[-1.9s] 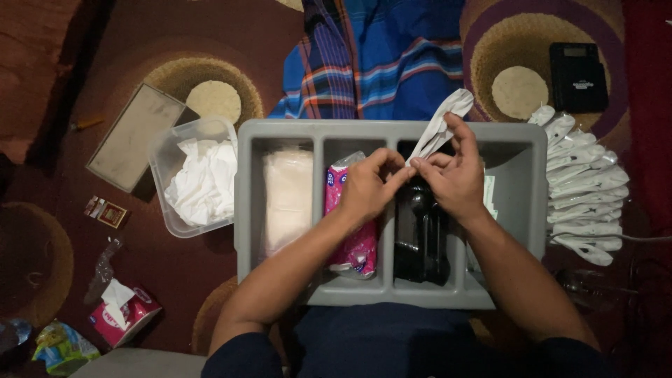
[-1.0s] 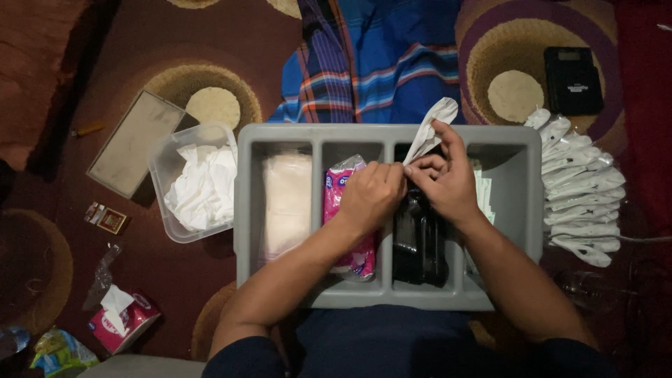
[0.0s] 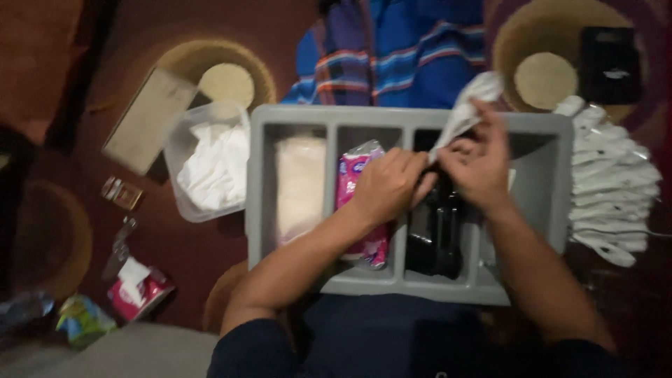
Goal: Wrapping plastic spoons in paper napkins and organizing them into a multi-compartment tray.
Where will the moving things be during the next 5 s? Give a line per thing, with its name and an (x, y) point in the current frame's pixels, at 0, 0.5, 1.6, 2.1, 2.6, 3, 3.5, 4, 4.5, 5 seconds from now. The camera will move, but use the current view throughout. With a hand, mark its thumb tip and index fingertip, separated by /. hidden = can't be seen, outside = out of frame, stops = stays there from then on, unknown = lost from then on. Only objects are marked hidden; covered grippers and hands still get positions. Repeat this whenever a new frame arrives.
napkin-wrapped plastic spoon: (464, 113) (509, 109) (501, 111) (496, 110) (497, 114) (501, 113) (498, 111) (498, 113) (455, 145) (411, 164)
clear plastic sleeve: hidden hidden hidden hidden hidden hidden (298, 212) (298, 212) (345, 182) (384, 173)
left hand: (429, 171)/(424, 158) (277, 159)/(281, 152) (298, 159)/(302, 156) (290, 157)/(292, 146) (289, 154)/(284, 143) (275, 146)/(282, 139) (291, 176)/(305, 153) (299, 195)/(296, 166) (351, 143)/(360, 120) (393, 166)/(391, 134)
right hand: (441, 151)/(481, 102) (493, 137)/(531, 94) (485, 140)/(517, 99) (477, 140)/(512, 97) (476, 143)/(511, 100) (481, 141)/(515, 102) (478, 143)/(513, 99) (478, 145)/(514, 100) (436, 193)/(474, 121) (400, 206)/(417, 142)

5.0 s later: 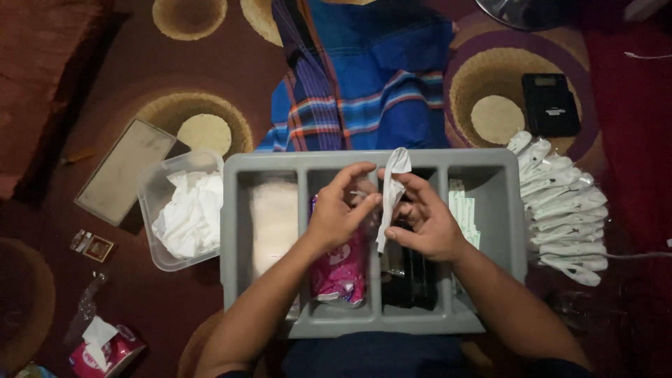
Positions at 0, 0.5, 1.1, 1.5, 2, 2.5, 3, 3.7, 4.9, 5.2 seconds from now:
napkin-wrapped plastic spoon: (392, 195) (424, 167) (436, 157) (390, 201) (376, 218) (379, 212) (384, 204) (383, 200) (378, 194) (378, 190)
clear plastic sleeve: (368, 205) (391, 220) (389, 213) (338, 172) (336, 162) (347, 166) (359, 170) (361, 174) (363, 173) (368, 175)
left hand: (376, 198)/(372, 167) (391, 229)/(393, 204) (383, 227)/(388, 215) (345, 176)/(336, 168) (342, 169)/(331, 161) (360, 179)/(351, 170) (364, 188)/(358, 169) (364, 197)/(361, 168) (382, 206)/(378, 183) (382, 203)/(377, 188)
right hand: (385, 235)/(396, 175) (407, 202)/(435, 147) (417, 192)/(452, 139) (390, 242)/(395, 184) (390, 252)/(375, 205) (390, 247)/(380, 201) (396, 236)/(396, 190) (398, 234)/(393, 197) (396, 222)/(411, 187) (396, 220)/(411, 184)

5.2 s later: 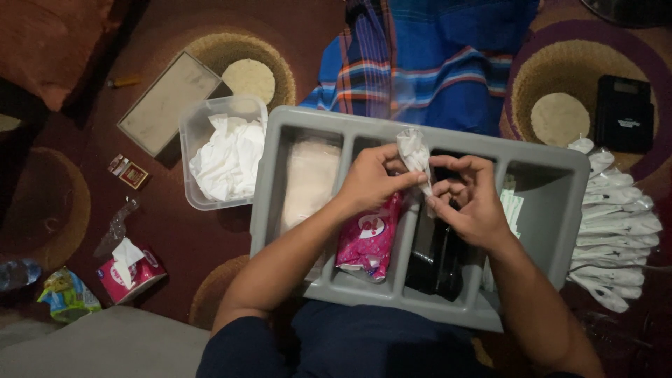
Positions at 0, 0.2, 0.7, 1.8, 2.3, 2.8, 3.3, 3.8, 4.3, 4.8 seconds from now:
napkin-wrapped plastic spoon: (419, 165) (407, 153) (403, 147) (409, 139) (391, 129) (393, 130) (381, 125) (422, 171) (436, 184) (568, 148)
clear plastic sleeve: (412, 147) (403, 148) (403, 147) (412, 146) (398, 140) (399, 140) (387, 135) (422, 180) (434, 190) (556, 154)
left hand: (423, 180)/(419, 162) (416, 163)/(408, 151) (416, 159)/(405, 151) (429, 179)/(414, 174) (414, 162)/(402, 164) (417, 166)/(405, 168) (414, 154)/(399, 160) (417, 211)/(410, 201) (423, 222)/(415, 209) (433, 212)/(434, 201)
right hand: (431, 200)/(456, 164) (429, 209)/(440, 169) (429, 191)/(426, 188) (432, 187)/(429, 191) (441, 188)/(446, 167) (439, 188)/(445, 166) (435, 190)/(442, 169) (444, 194)/(445, 170) (442, 194)/(444, 170) (576, 159)/(595, 131)

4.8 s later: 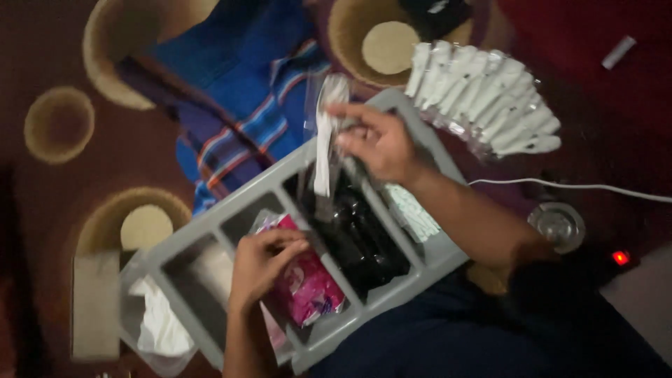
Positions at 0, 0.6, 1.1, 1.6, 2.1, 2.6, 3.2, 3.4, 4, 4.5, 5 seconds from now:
napkin-wrapped plastic spoon: (328, 134) (491, 71) (491, 107) (480, 106) (487, 106) (497, 116) (547, 91) (555, 82) (535, 71) (453, 53) (407, 39)
clear plastic sleeve: (324, 145) (487, 79) (487, 113) (477, 112) (482, 112) (493, 121) (539, 97) (547, 89) (527, 79) (448, 63) (403, 50)
left hand: (308, 250)/(305, 239) (251, 222)/(220, 202) (260, 223)/(223, 203) (261, 221)/(223, 201) (263, 222)/(222, 202) (257, 212)/(240, 196) (396, 164)/(391, 167) (401, 159)/(398, 161) (409, 164)/(406, 169) (425, 155)/(413, 160) (426, 163)/(421, 167)
right hand: (337, 138)/(333, 106) (505, 59)/(507, 47) (494, 103)/(506, 91) (485, 93)/(494, 79) (496, 100)/(513, 93) (497, 107)/(528, 93) (562, 82)/(559, 78) (568, 73)/(557, 69) (540, 81)/(539, 66) (474, 45)/(475, 10) (419, 39)/(412, 8)

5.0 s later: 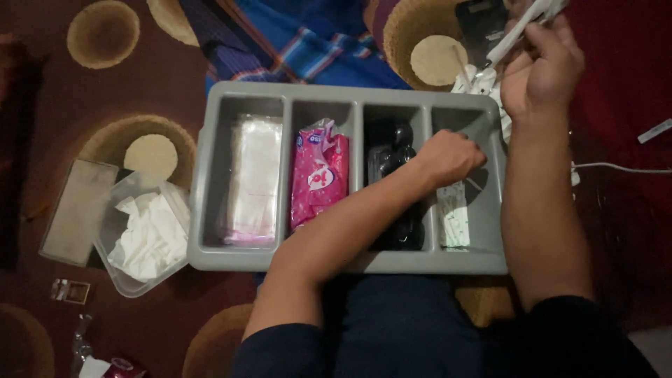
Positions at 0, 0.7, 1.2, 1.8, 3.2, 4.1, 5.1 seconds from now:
napkin-wrapped plastic spoon: (520, 29) (519, 39) (463, 43) (457, 48) (466, 46) (464, 46) (448, 50)
clear plastic sleeve: (510, 39) (507, 46) (454, 51) (447, 56) (456, 54) (453, 54) (432, 64)
paper-wrapped toothpick: (472, 181) (452, 149) (380, 111) (378, 110) (381, 116) (374, 107) (393, 110)
left hand: (472, 161)/(464, 165) (435, 167)/(432, 162) (366, 123)/(374, 111) (367, 122)/(369, 113) (364, 126)/(368, 124) (360, 118)/(364, 113) (376, 128)/(376, 122)
right hand: (532, 32)/(539, 2) (514, 54)/(524, 26) (461, 59)/(474, 29) (456, 64)/(467, 34) (465, 60)/(474, 33) (463, 62)/(472, 33) (438, 73)/(451, 38)

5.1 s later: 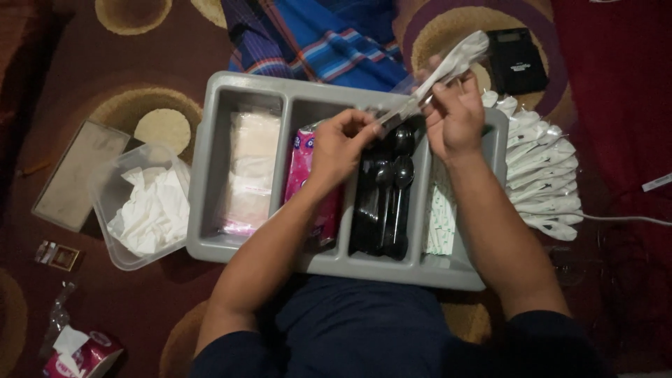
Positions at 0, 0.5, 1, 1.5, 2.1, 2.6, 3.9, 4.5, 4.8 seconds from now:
napkin-wrapped plastic spoon: (449, 67) (432, 74) (427, 77) (423, 78) (403, 91) (401, 96) (433, 91) (592, 160) (546, 181)
clear plastic sleeve: (434, 79) (423, 81) (419, 83) (416, 84) (397, 96) (396, 100) (426, 95) (586, 163) (540, 184)
paper-wrapped toothpick: (394, 117) (394, 110) (396, 112) (389, 113) (373, 122) (376, 125) (398, 124) hidden hidden
left hand: (376, 131)/(377, 126) (373, 127)/(380, 115) (377, 127)/(363, 129) (371, 130)/(354, 122) (354, 131)/(337, 126) (363, 137)/(344, 132) (355, 132)/(353, 130) (370, 152)/(361, 129) (371, 150)/(363, 129)
right hand: (439, 89)/(453, 59) (424, 95)/(441, 64) (424, 95)/(439, 63) (410, 99)/(433, 76) (394, 105)/(417, 83) (393, 108)/(411, 89) (426, 96)/(447, 82) (575, 164)/(609, 161) (537, 183)/(561, 184)

